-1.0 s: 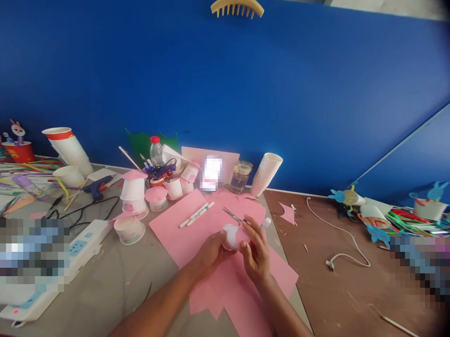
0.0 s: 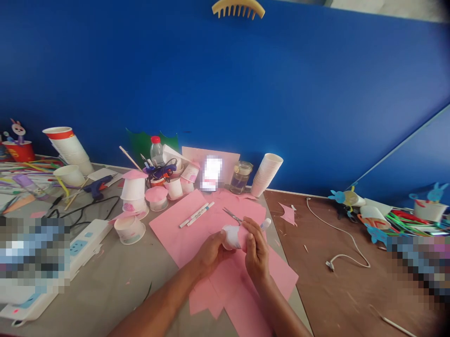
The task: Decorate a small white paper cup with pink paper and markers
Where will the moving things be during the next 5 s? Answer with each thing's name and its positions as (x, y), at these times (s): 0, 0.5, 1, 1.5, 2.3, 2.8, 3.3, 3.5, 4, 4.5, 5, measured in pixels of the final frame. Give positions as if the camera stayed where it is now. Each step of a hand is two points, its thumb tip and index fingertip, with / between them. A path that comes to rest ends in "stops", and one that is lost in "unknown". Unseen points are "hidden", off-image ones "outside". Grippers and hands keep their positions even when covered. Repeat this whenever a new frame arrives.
white paper cup with pink cone top: (235, 238) (234, 237) (226, 225) (234, 228) (243, 225) (246, 223) (229, 233) (227, 232) (215, 220) (158, 248) (120, 257)
left hand: (226, 229)/(237, 233) (226, 229)/(237, 233) (216, 221)/(229, 223) (223, 224)/(237, 230) (221, 225)/(230, 236) (220, 224)/(230, 235) (235, 246)/(235, 229) (235, 245)/(235, 234) (225, 226)/(217, 214) (164, 256)/(158, 242) (117, 267)/(108, 252)
right hand: (251, 235)/(242, 224) (251, 233)/(242, 222) (245, 238)/(252, 217) (233, 238)/(240, 218) (255, 224)/(239, 222) (256, 223)/(239, 224) (229, 244)/(233, 227) (229, 244)/(233, 225) (230, 246)/(238, 224) (230, 247)/(235, 226) (231, 246)/(233, 228)

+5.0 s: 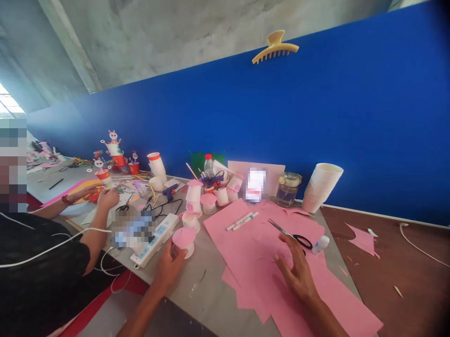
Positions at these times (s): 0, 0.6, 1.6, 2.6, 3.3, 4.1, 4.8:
white paper cup with pink cone top: (184, 242) (170, 236) stops
small white paper cup: (191, 223) (191, 223) (248, 251) (277, 253) (269, 253) (251, 220) (249, 229)
shallow pink paper cone: (190, 216) (190, 216) hidden (277, 233) (293, 234) (281, 239) (268, 247)
left hand: (184, 247)/(178, 236) (194, 236)/(187, 218) (241, 251)/(242, 212) (279, 255)/(279, 237) (263, 230)/(262, 227) (256, 227)/(254, 215) (271, 240)/(274, 236)
right hand: (277, 255)/(280, 237) (279, 252)/(281, 235) (283, 252)/(280, 233) (288, 239)/(283, 248) (298, 236)/(299, 252) (289, 237)/(294, 255) (315, 239)/(310, 244)

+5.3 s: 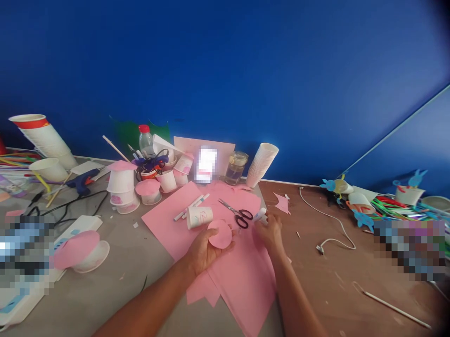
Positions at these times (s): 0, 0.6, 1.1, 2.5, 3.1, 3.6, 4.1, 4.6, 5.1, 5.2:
white and blue glue tube: (261, 216) (242, 222) (234, 231) (237, 231) (236, 231) (234, 231) (229, 237) (233, 232) stops
left hand: (221, 229)/(225, 221) (213, 218)/(221, 217) (214, 219)/(219, 216) (215, 220)/(218, 218) (212, 218)/(217, 213) (212, 218)/(218, 215) (211, 218)/(218, 214) (213, 219)/(219, 216) (214, 219)/(217, 220) (213, 219)/(216, 222)
right hand: (258, 218)/(260, 215) (242, 225)/(242, 213) (233, 231)/(230, 226) (234, 230)/(232, 228) (233, 230)/(231, 228) (231, 230)/(229, 229) (224, 235)/(222, 236) (231, 231)/(229, 230) stops

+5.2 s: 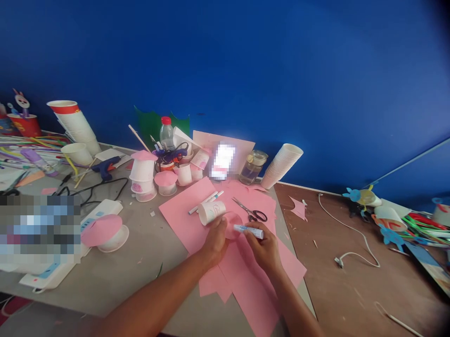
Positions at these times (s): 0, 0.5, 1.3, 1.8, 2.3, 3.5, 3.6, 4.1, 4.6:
shallow pink paper cone: (233, 227) (234, 228) (241, 236) (243, 239) (247, 226) (239, 226) (237, 226) stops
white and blue glue tube: (249, 231) (249, 232) (258, 218) (256, 222) (268, 221) (255, 230) (251, 232) (247, 230) (252, 232)
left hand: (228, 216)/(230, 219) (229, 217)/(233, 218) (236, 222)/(244, 225) (236, 221)/(249, 227) (255, 242)/(254, 228) (237, 224)/(237, 228) (236, 225)/(238, 222) (235, 221)/(239, 217) (231, 218)/(233, 215)
right hand: (247, 230)/(244, 228) (248, 231)/(246, 230) (253, 227)/(256, 211) (253, 226)/(253, 213) (259, 226)/(267, 214) (253, 233)/(254, 221) (248, 234)/(247, 223) (246, 231)/(242, 221) (250, 232)/(246, 222)

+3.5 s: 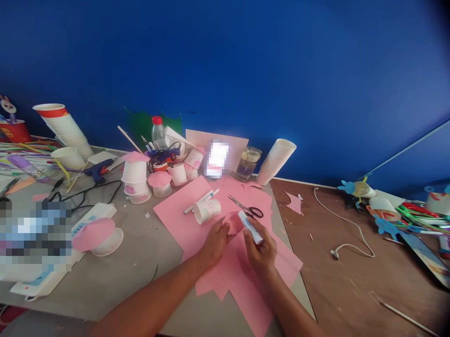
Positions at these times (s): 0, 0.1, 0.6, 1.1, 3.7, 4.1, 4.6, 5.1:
white and blue glue tube: (250, 227) (246, 230) (243, 227) (248, 229) (239, 237) (246, 232) (237, 235) (236, 235)
left hand: (232, 222)/(232, 225) (232, 223)/(234, 220) (230, 219)/(234, 215) (226, 216)/(228, 214) (226, 224)/(224, 222) (227, 225)/(223, 225) (226, 225)/(220, 228) (226, 220)/(223, 224)
right hand: (248, 230)/(248, 219) (243, 231)/(242, 220) (241, 228)/(238, 219) (245, 230)/(242, 219) (237, 236)/(232, 232) (242, 232)/(237, 226) (234, 234)/(229, 230) (234, 234)/(229, 229)

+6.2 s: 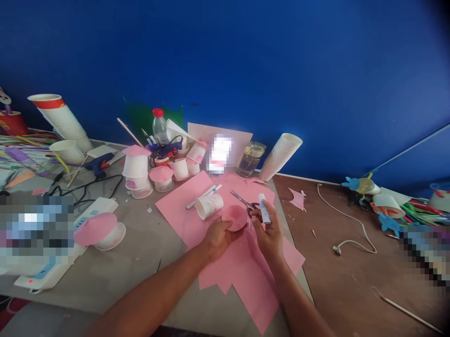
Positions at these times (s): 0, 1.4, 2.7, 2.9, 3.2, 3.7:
shallow pink paper cone: (235, 218) (237, 231) (233, 227) stops
white and blue glue tube: (264, 209) (254, 212) (250, 228) (244, 229) (252, 226) (240, 231)
left hand: (235, 220)/(233, 218) (238, 234)/(246, 229) (235, 220)/(241, 217) (235, 222)/(241, 219) (233, 218)/(235, 218) (233, 217)/(231, 221)
right hand: (256, 217)/(263, 200) (252, 222)/(251, 206) (247, 228)/(242, 221) (244, 229)/(236, 223) (250, 227)/(243, 219) (238, 229)/(231, 222)

